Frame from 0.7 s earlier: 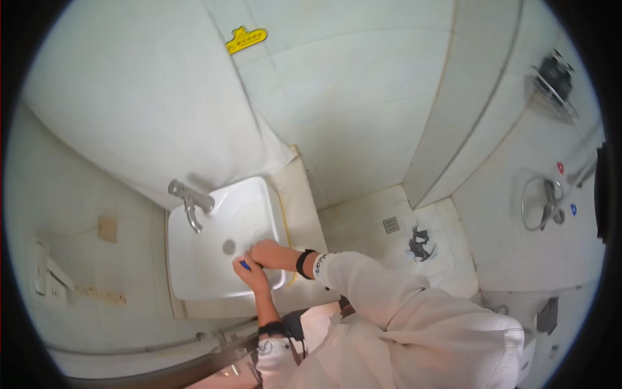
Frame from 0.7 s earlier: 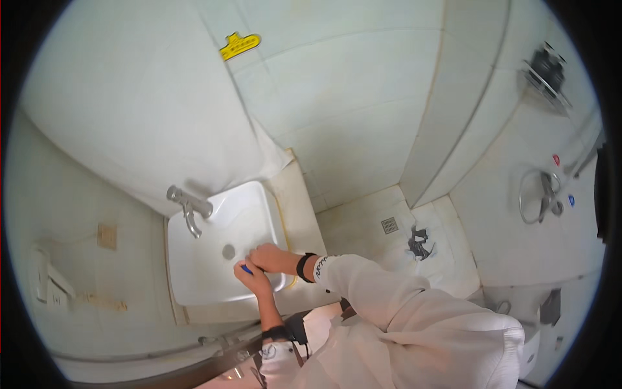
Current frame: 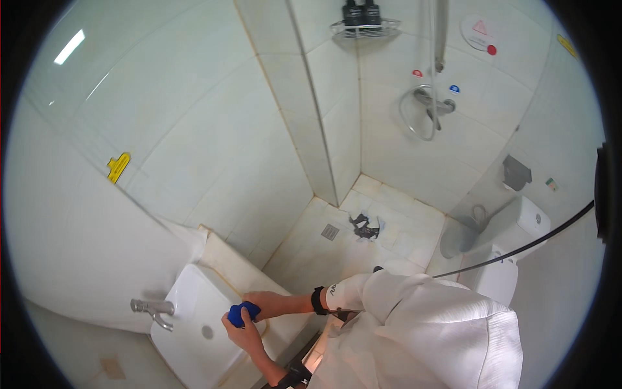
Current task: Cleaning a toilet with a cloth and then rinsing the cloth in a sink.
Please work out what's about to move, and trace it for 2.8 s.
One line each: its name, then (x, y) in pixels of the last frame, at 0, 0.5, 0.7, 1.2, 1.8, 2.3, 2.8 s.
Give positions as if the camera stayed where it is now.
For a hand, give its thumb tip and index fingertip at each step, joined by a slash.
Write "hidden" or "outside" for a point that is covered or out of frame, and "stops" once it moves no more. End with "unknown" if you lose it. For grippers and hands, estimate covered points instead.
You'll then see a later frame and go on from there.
blue cloth: (243, 313) (325, 227) (361, 202) (373, 166) (369, 124) (396, 135) (428, 114)
left hand: (241, 309)/(230, 312) (320, 243)/(308, 230) (357, 216)/(346, 206) (357, 157)/(356, 157) (337, 117)/(344, 111) (372, 122)/(379, 120) (411, 92)/(417, 92)
right hand: (255, 321)/(245, 306) (330, 209)/(324, 219) (367, 185)/(358, 194) (394, 165)/(385, 167) (396, 125)/(391, 128) (423, 144)/(420, 146) (456, 139)/(455, 138)

